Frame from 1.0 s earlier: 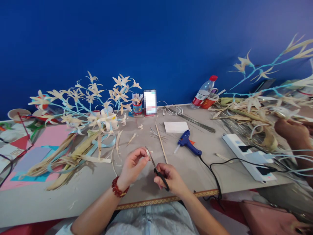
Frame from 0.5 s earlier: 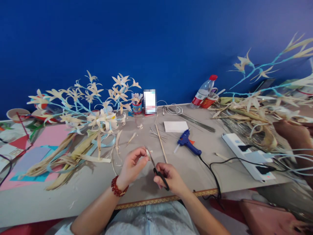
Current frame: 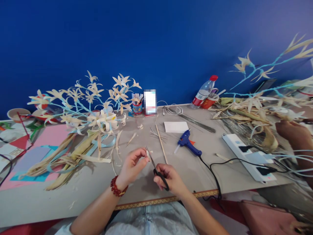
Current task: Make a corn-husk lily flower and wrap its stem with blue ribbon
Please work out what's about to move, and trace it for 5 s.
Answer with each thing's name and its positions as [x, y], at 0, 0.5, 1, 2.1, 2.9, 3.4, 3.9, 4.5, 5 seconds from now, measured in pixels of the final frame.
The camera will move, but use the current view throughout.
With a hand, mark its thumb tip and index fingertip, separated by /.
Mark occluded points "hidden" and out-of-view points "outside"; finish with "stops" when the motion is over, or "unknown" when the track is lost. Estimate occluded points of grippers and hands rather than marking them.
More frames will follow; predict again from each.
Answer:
black-handled scissors: [156, 170] [156, 171] [156, 170] [154, 160] [146, 163] stops
small corn-husk petal: [147, 153] [148, 154] [147, 155] [141, 150] [141, 152] [144, 152] stops
left hand: [148, 157]/[147, 160] [149, 158]/[147, 161] [149, 158]/[147, 161] [141, 151]/[141, 154] [141, 150]/[142, 156] [143, 151]/[144, 155] [135, 147]/[139, 147] [135, 149]/[139, 149] [138, 150]/[141, 152]
right hand: [155, 179]/[160, 178] [154, 180]/[161, 177] [154, 179]/[162, 178] [156, 166]/[160, 159] [145, 150]/[146, 152] [147, 151]/[147, 153] [152, 147]/[152, 150] [152, 148]/[152, 151] [151, 150]/[151, 152]

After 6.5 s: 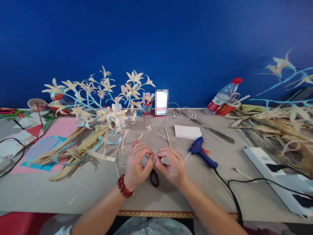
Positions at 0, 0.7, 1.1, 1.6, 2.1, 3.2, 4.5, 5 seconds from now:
right hand: [158, 156]/[157, 159] [157, 156]/[157, 156] [158, 154]/[158, 157] [157, 155]/[156, 157] [157, 154]/[157, 153] [161, 152]/[159, 151] [157, 152]/[160, 155] [158, 156]/[153, 152]

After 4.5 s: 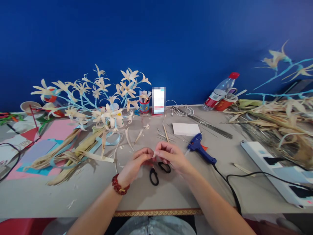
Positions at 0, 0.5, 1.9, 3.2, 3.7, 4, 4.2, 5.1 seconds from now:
small corn-husk petal: [154, 155] [152, 155] [153, 157] [156, 153] [154, 159] [156, 161] [156, 163] [156, 165]
left hand: [152, 155]/[154, 157] [151, 155]/[150, 156] [150, 156]/[151, 156] [150, 156]/[153, 157] [152, 158]/[152, 161] [154, 162]/[152, 165] [155, 164]/[152, 165] [153, 166]/[151, 167]
right hand: [155, 151]/[158, 154] [156, 155]/[151, 151] [158, 156]/[152, 155] [162, 148]/[158, 149] [156, 160]/[157, 158] [156, 164]/[159, 159] [156, 165]/[159, 161] [158, 161]/[158, 163]

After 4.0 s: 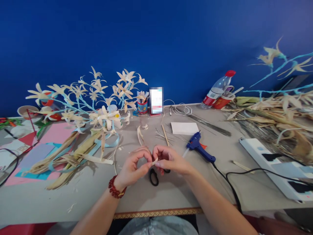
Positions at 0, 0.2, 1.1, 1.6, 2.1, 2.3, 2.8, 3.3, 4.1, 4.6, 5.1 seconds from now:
small corn-husk petal: [155, 162] [155, 164] [155, 166] [141, 138] [149, 124] [150, 127] stops
small corn-husk piece: [141, 134] [141, 134] [141, 134] [141, 134] [141, 134] [141, 134] [141, 134] [146, 135] [154, 135] [151, 155] [149, 146]
left hand: [152, 163]/[151, 166] [153, 164]/[151, 166] [152, 167]/[149, 169] [139, 142]/[140, 142] [149, 124]/[150, 126] [148, 124]/[150, 126] [141, 138]/[147, 135] [136, 130]/[139, 129] [146, 134]/[148, 135] [148, 149]/[150, 149] [148, 146]/[147, 146]
right hand: [154, 165]/[157, 160] [155, 166]/[158, 162] [157, 162]/[157, 163] [153, 153]/[155, 157] [149, 158]/[150, 159] [149, 159]/[150, 160] [149, 159]/[150, 160] [148, 159]/[149, 160] [156, 147]/[155, 137] [151, 151]/[153, 153] [152, 148]/[149, 148]

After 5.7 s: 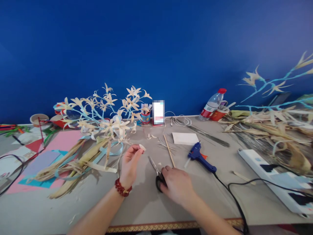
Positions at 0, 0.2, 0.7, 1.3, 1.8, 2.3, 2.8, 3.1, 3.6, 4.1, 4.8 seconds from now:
black-handled scissors: [158, 174] [158, 170] [158, 165] [159, 167] [158, 167] [158, 167] [159, 168] [159, 168] [159, 168] [159, 168] [161, 169]
small corn-husk piece: [142, 148] [142, 148] [144, 150] [147, 151] stops
left hand: [142, 150]/[141, 149] [141, 150]/[140, 149] [143, 150]/[142, 152] [145, 151]/[145, 152] [145, 151]/[144, 152] [145, 151]/[145, 152] [146, 152]/[144, 152] [146, 151]/[145, 153] [145, 152]/[145, 153] [146, 151]/[145, 152] [148, 153]/[148, 153]
right hand: [163, 183]/[164, 179] [165, 177]/[167, 178] [160, 174]/[161, 170] [161, 179]/[163, 173] [162, 178]/[162, 174] [160, 178]/[163, 175] [160, 177]/[164, 175] [161, 178]/[164, 175] [160, 177]/[164, 175] [161, 177]/[164, 175] [164, 179]/[166, 177]

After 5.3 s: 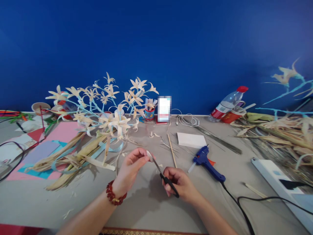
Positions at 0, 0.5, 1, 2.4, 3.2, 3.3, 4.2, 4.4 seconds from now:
black-handled scissors: [162, 175] [162, 174] [173, 166] [160, 176] [154, 183] stops
long narrow corn-husk strip: [107, 151] [107, 151] [107, 151] [107, 151] [109, 152] [111, 155] [144, 167] [164, 172]
left hand: [149, 156]/[149, 157] [149, 156]/[149, 157] [148, 154]/[149, 155] [120, 193]/[123, 197] [104, 155]/[106, 154] [104, 155]/[105, 153] [128, 181]/[132, 182] [145, 190]/[148, 197]
right hand: [165, 188]/[167, 183] [163, 187]/[168, 183] [175, 177]/[173, 175] [161, 178]/[164, 179] [161, 182]/[161, 177] [161, 182]/[160, 177] [161, 189]/[160, 183] [158, 193]/[156, 182]

